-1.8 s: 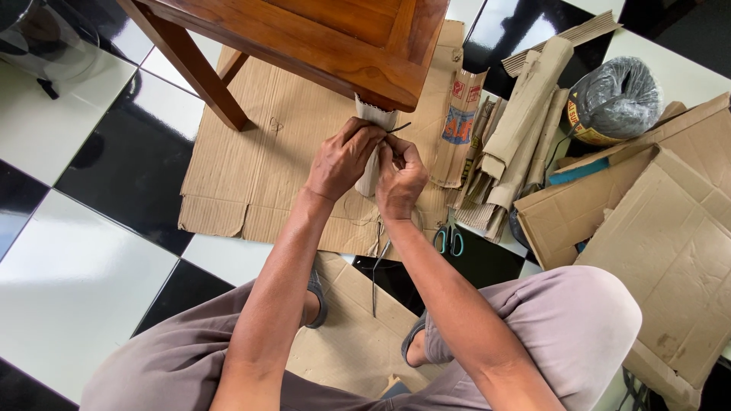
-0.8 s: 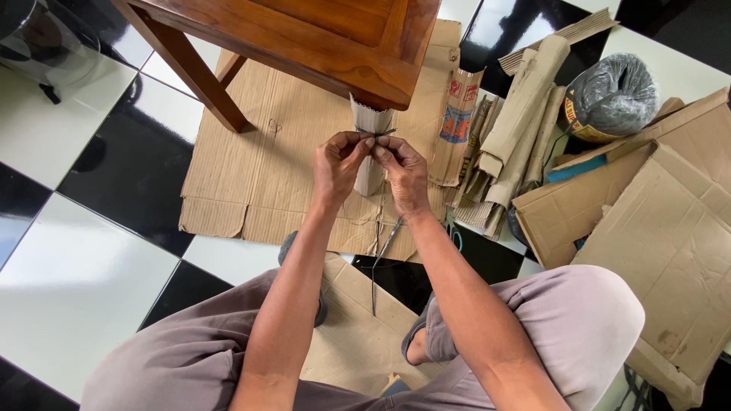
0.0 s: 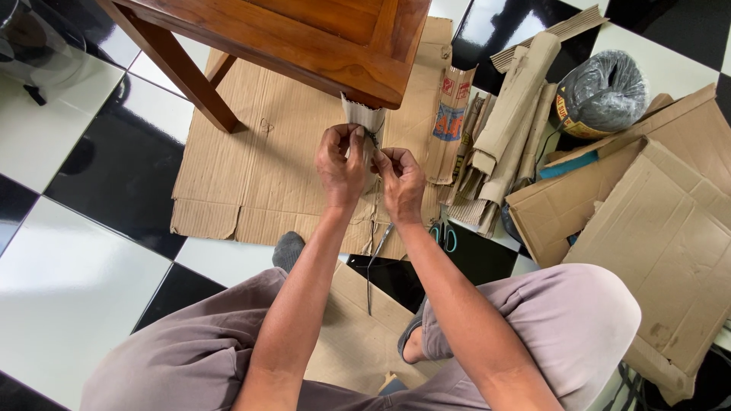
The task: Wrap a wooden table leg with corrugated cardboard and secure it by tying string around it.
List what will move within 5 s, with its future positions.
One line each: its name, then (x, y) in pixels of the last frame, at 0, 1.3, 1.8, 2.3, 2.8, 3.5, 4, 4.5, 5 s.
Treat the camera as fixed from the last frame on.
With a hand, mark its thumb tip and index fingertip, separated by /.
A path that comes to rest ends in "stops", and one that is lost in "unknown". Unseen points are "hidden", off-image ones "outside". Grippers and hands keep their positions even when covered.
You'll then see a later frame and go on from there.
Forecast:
dark plastic string piece: (371, 139) (371, 132) (371, 120) stops
dark plastic string piece: (373, 256) (373, 256) (386, 237) (393, 239) (404, 209) (372, 214) (420, 154) (378, 121) (384, 129)
left hand: (356, 129)/(358, 131) (378, 141)/(376, 148) (378, 243)/(378, 241) (383, 253)/(382, 252) (386, 220)/(389, 222) (351, 192)/(356, 192) (336, 137)/(335, 128) (345, 126)/(352, 121) (342, 143)/(345, 146)
right hand: (374, 151)/(375, 157) (386, 165)/(385, 172) (399, 255)/(398, 232) (394, 245)/(393, 257) (401, 209)/(392, 207) (387, 219)/(383, 224) (429, 158)/(421, 162) (382, 122)/(390, 131) (395, 144)/(389, 151)

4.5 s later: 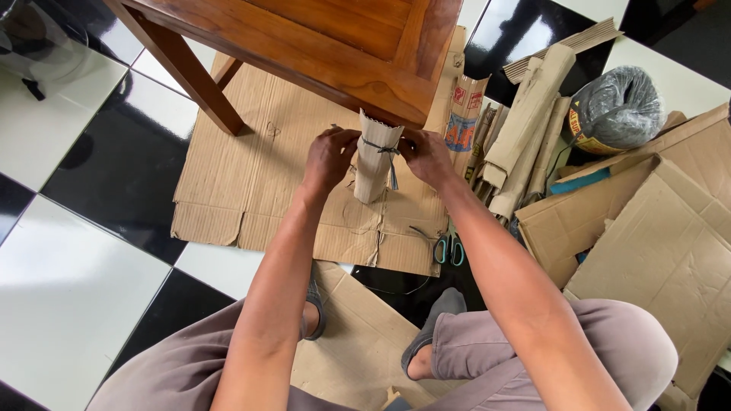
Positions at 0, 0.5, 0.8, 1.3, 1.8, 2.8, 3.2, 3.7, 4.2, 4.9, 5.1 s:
dark plastic string piece: (396, 143) (401, 151) (369, 160) (381, 167) (378, 163) (376, 162) (379, 160) (377, 158) (376, 158) (385, 151) (385, 149)
left hand: (357, 141)/(365, 136) (354, 160)/(357, 163) (368, 163)/(368, 168) (386, 171)/(380, 176) (385, 180)/(381, 178) (373, 167)/(369, 168) (372, 160)/(374, 162) (376, 169)/(373, 161) (380, 174)/(373, 160) (367, 159)/(366, 160) (363, 153)/(363, 156)
right hand: (397, 140)/(405, 148) (410, 162)/(403, 169) (395, 170)/(390, 174) (385, 166)/(385, 168) (373, 166)/(382, 164) (378, 170)/(376, 168) (380, 168)/(381, 168) (382, 167)/(378, 165) (381, 169)/(377, 165) (405, 148)/(410, 152) (407, 148)/(415, 153)

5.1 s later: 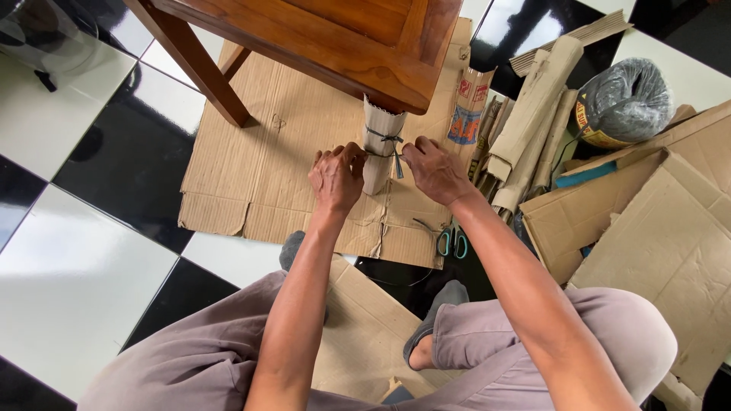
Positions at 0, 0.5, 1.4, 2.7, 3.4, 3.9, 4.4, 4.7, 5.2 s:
left hand: (359, 158)/(359, 161) (373, 176)/(373, 177) (387, 181)/(385, 177) (374, 177)/(377, 173) (376, 163)/(377, 168) (375, 162)/(382, 166) (375, 163)/(382, 168) (373, 165)/(377, 170) (380, 166)/(379, 163)
right hand: (404, 153)/(411, 159) (402, 165)/(402, 171) (382, 166)/(387, 168) (390, 167)/(381, 162) (387, 167)/(385, 168) (389, 165)/(389, 165) (384, 171)/(378, 162) (382, 170)/(379, 164) (386, 169)/(384, 164)

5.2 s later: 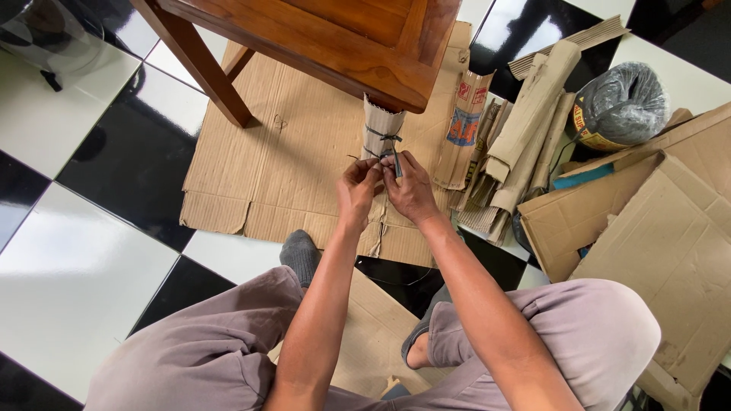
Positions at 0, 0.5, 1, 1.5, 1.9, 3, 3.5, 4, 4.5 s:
dark plastic string piece: (421, 277) (421, 277) (421, 277) (421, 277) (421, 277) (421, 277) (419, 224) (397, 227) (380, 210)
left hand: (380, 166)/(379, 163) (377, 163)/(378, 165) (378, 161)/(377, 166) (364, 160)/(370, 161) (374, 159)/(376, 163) (384, 165)/(383, 165) (384, 214)/(383, 214) (387, 209)/(385, 215) (343, 185)/(344, 196)
right hand: (386, 169)/(384, 164) (384, 167)/(384, 162) (384, 166)/(386, 163) (384, 164)/(392, 159) (385, 169)/(391, 169) (421, 191)/(420, 189) (426, 237)/(421, 229) (393, 226)/(392, 216) (409, 216)/(404, 218)

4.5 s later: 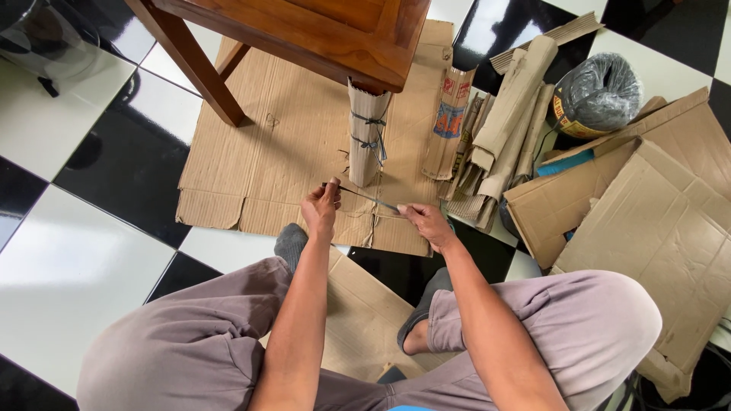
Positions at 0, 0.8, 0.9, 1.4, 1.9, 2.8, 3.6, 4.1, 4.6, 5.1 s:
dark plastic string piece: (371, 199) (403, 187) (421, 167) (400, 152) (394, 145) (364, 168) (365, 160) stops
left hand: (336, 179)/(337, 189) (343, 172)/(346, 179) (329, 157)/(332, 165) (357, 130)/(364, 128) (348, 162)/(348, 162) (368, 180)/(366, 183) (367, 184)/(369, 179) (352, 168)/(355, 168) (362, 167)/(362, 169) (364, 171)/(362, 167)
right hand: (402, 207)/(397, 210) (405, 190)/(407, 197) (427, 172)/(423, 180) (386, 136)/(387, 140) (400, 160)/(396, 165) (368, 172)/(374, 174) (372, 172)/(367, 165) (371, 173)/(366, 169) (370, 173)/(372, 171) (373, 174)/(365, 168)

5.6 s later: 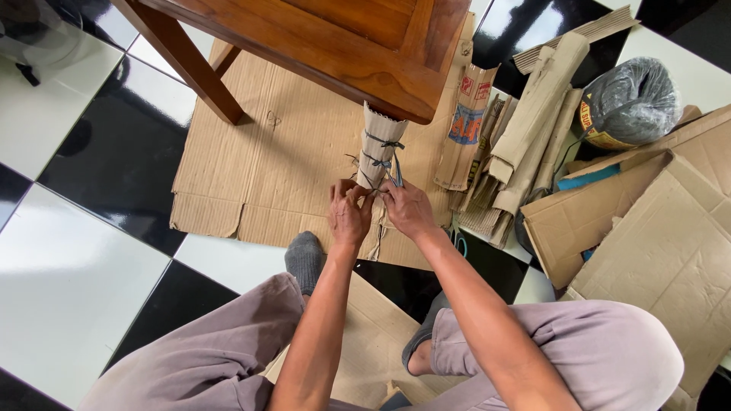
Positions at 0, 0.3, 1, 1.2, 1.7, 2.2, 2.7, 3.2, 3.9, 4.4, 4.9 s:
left hand: (375, 196)/(371, 194) (366, 188)/(364, 191) (371, 196)/(367, 200) (381, 202)/(379, 205) (390, 201)/(387, 202) (386, 209)/(387, 202) (377, 207)/(383, 199) (376, 192)/(378, 193) stops
right hand: (385, 196)/(380, 192) (402, 180)/(400, 181) (409, 187)/(412, 187) (403, 198)/(407, 198) (389, 212)/(389, 206) (387, 189)/(390, 191) (388, 195)/(384, 190) (388, 193)/(386, 189) (387, 196)/(388, 195) (388, 193)/(389, 193) (387, 194)/(380, 188)

